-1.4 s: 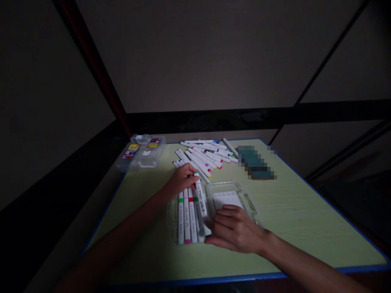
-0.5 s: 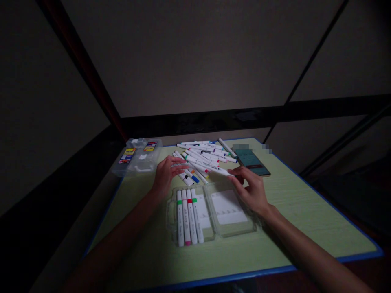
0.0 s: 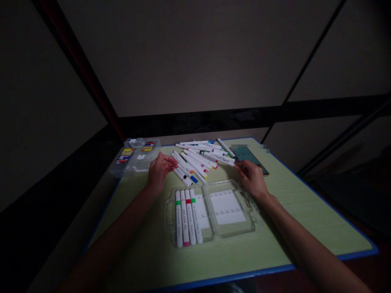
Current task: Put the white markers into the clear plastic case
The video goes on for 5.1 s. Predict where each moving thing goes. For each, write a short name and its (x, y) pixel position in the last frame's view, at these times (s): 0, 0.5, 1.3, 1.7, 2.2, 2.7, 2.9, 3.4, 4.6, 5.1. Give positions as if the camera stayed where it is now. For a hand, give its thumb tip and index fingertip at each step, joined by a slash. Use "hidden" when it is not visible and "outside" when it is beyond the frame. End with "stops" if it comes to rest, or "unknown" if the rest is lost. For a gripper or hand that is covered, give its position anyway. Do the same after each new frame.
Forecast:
white marker with green end: (221, 160) (218, 160) (213, 162) (212, 161) (210, 163) stops
left hand: (164, 150)/(173, 161) (168, 154)/(174, 163) (172, 157)/(174, 164) (172, 158)/(175, 164) (177, 168)/(179, 167) (180, 178)/(184, 178) (180, 178)/(183, 178) (179, 180)/(181, 179) (188, 166)/(186, 162) (188, 164)/(184, 159)
right hand: (237, 167)/(235, 167) (234, 169)/(232, 169) (229, 171)/(225, 169) (229, 172)/(225, 168) (228, 173)/(222, 169) (229, 172)/(224, 168) (228, 173)/(224, 169) (229, 173)/(224, 169) stops

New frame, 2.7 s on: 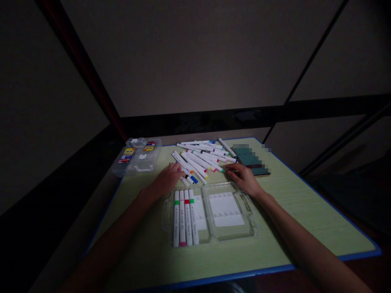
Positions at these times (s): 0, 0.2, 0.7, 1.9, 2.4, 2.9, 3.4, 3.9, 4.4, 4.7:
white marker with brown end: hidden hidden hidden (187, 163) (187, 166) (192, 171) (199, 178) (196, 176) (192, 179) (194, 183)
left hand: (181, 177)/(184, 178) (180, 177)/(183, 177) (180, 179)/(182, 179) (188, 166)/(186, 162) (188, 164)/(184, 159) (191, 167)/(191, 163) (198, 173)/(193, 155) (194, 166)/(189, 152) (191, 164)/(185, 153) (194, 169)/(189, 160)
right hand: (229, 172)/(225, 168) (229, 173)/(225, 169) (229, 173)/(225, 169) (230, 173)/(226, 169) (232, 174)/(226, 172) (226, 171)/(223, 171) (208, 206)/(201, 201) (206, 203)/(203, 198) (200, 206)/(201, 189) (203, 211)/(206, 207)

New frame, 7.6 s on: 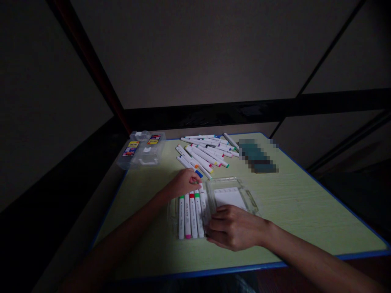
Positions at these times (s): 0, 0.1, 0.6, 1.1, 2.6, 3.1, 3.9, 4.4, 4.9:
left hand: (199, 186)/(200, 185) (199, 188)/(200, 185) (199, 188)/(200, 186) (199, 187)/(200, 185) (197, 187)/(203, 184) (198, 187)/(203, 192) (198, 187)/(202, 192) (197, 189)/(201, 191) (196, 191)/(202, 198)
right hand: (207, 238)/(215, 237) (207, 240)/(216, 238) (209, 240)/(214, 237) (209, 240)/(214, 238) (209, 240)/(211, 236) (214, 249)/(213, 242) (217, 242)/(207, 241) (217, 202)/(205, 202) (218, 200)/(203, 205)

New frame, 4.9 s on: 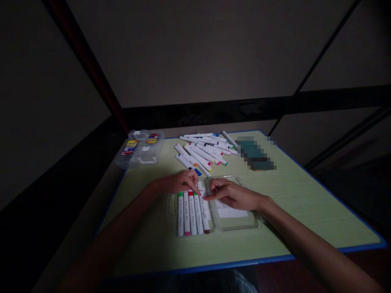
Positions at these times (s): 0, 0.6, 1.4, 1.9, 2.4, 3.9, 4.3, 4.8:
white marker with black band: hidden (188, 170) (188, 170) (188, 170) (186, 170) (184, 159) (184, 167) (184, 168)
left hand: (195, 189)/(201, 196) (195, 191)/(201, 198) (181, 169)/(187, 169) (184, 172)/(189, 171) (186, 172)/(187, 172) (186, 162)/(188, 158) (184, 168)/(188, 166) (186, 170)/(188, 166)
right hand: (217, 197)/(202, 202) (218, 196)/(202, 203) (220, 197)/(203, 201) (226, 178)/(218, 175) (224, 179)/(218, 177) (222, 181)/(216, 180) (221, 182)/(215, 181) (220, 184)/(215, 184)

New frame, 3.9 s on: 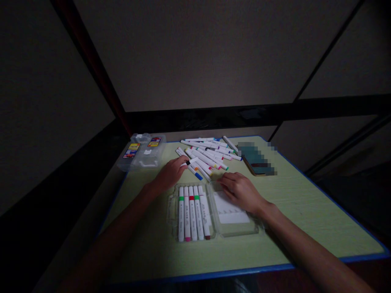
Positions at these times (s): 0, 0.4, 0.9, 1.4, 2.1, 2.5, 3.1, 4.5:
white marker with black band: (185, 164) (185, 171) (185, 172) (185, 172) (184, 171) (182, 167) (183, 164) (193, 164)
left hand: (187, 166)/(189, 162) (185, 172)/(189, 170) (187, 174)/(189, 170) (187, 175)/(189, 170) (186, 175)/(186, 173) (184, 170)/(183, 169) (186, 165)/(184, 165) (197, 162)/(199, 169)

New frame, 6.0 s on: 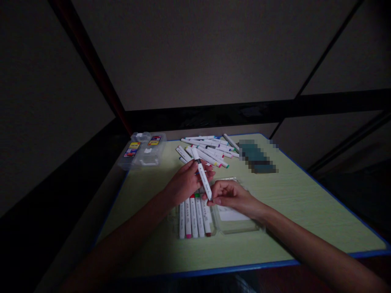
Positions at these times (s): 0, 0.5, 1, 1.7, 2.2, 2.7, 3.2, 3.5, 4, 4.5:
white marker with black band: (202, 174) (204, 177) (206, 180) (205, 179) (206, 179) (208, 187) (210, 198) (208, 204) (208, 207) (209, 209)
left hand: (198, 162)/(203, 165) (204, 168)/(198, 154) (204, 168)/(198, 154) (202, 167)/(195, 155) (203, 168)/(196, 153) (208, 176)/(202, 162) (204, 177)/(204, 171) (202, 177)/(202, 183) (201, 182)/(202, 182) (204, 184)/(204, 183)
right hand: (214, 203)/(216, 201) (213, 205)/(218, 200) (213, 211)/(218, 204) (213, 205)/(216, 207) (215, 208)/(212, 210) (215, 214)/(226, 215) (215, 224)/(229, 224) (215, 233)/(229, 233) (214, 233)/(227, 233) (218, 237)/(230, 234)

